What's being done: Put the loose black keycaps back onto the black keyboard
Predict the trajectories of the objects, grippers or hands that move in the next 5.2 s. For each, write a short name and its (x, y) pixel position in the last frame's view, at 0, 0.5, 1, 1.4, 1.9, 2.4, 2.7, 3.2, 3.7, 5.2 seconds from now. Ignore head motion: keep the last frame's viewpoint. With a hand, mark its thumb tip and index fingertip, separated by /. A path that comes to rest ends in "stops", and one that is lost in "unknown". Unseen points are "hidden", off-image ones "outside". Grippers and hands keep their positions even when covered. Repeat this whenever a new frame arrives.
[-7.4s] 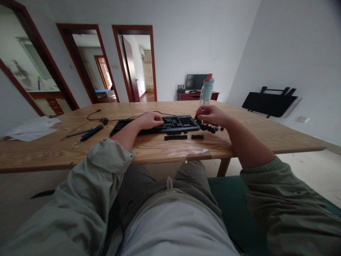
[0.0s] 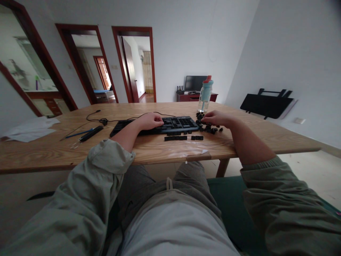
right hand: (200, 122)/(204, 124) (204, 114)/(208, 117) (203, 123)/(205, 123) (204, 128)/(202, 127) (216, 115)/(212, 112) (212, 123)/(206, 120) (212, 122)/(206, 118) (210, 121)/(205, 119) (208, 122)/(204, 120) (208, 123)/(208, 124)

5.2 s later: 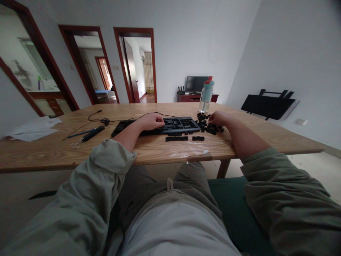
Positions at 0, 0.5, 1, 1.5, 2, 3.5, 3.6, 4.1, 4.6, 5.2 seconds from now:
small black keycap: hidden hidden hidden hidden hidden hidden hidden hidden (215, 118) (209, 113)
right hand: (209, 124)/(209, 125) (210, 123)/(208, 123) (205, 116)/(204, 115) (205, 113)/(203, 112) (211, 117)/(208, 116) (207, 114)/(205, 115) (208, 117)/(207, 118) (211, 118)/(211, 117) (213, 121)/(214, 120) (209, 114)/(207, 112)

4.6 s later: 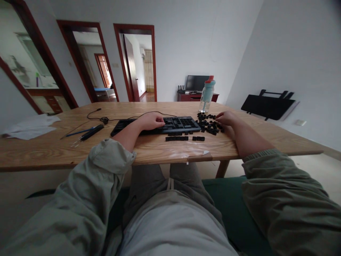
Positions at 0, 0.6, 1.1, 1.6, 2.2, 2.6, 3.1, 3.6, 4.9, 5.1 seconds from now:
small black keycap: (215, 118) (209, 113) (207, 115) (205, 120) hidden hidden hidden hidden hidden hidden
small black keycap: hidden hidden hidden hidden hidden hidden hidden (209, 126) (204, 114) (203, 115)
right hand: (213, 121)/(214, 120) (209, 114)/(207, 112) (208, 116)/(206, 114) (205, 120)/(204, 119) (206, 121)/(203, 120) (206, 123)/(207, 124) (206, 124)/(207, 124) (212, 128)/(209, 127) (204, 119)/(205, 113) (204, 119)/(203, 114)

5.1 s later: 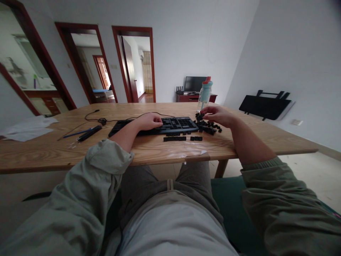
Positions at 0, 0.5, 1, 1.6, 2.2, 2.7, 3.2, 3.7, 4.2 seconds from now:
small black keycap: (201, 115) (188, 125) (187, 130) (187, 131) (188, 131) stops
right hand: (203, 119)/(201, 114) (191, 127)/(189, 125) (188, 130)/(187, 129) (188, 130)/(186, 129) (189, 132)/(187, 132) (190, 130)/(187, 130) (194, 131)/(189, 130) (193, 131)/(189, 130) (186, 133)/(186, 133)

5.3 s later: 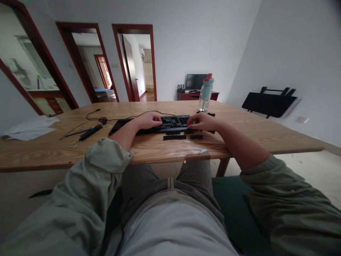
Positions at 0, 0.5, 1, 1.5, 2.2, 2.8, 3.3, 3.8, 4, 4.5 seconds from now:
small black keycap: hidden (209, 121) (204, 116) (202, 116) (203, 115) hidden hidden hidden hidden hidden
right hand: (190, 126)/(189, 126) (208, 124)/(209, 124) (202, 119)/(205, 120) (199, 117)/(203, 119) (202, 117)/(203, 117) (210, 125)/(210, 125) (201, 120)/(203, 121) (207, 122)/(209, 122) (208, 124)/(205, 123) (203, 125)/(206, 124)

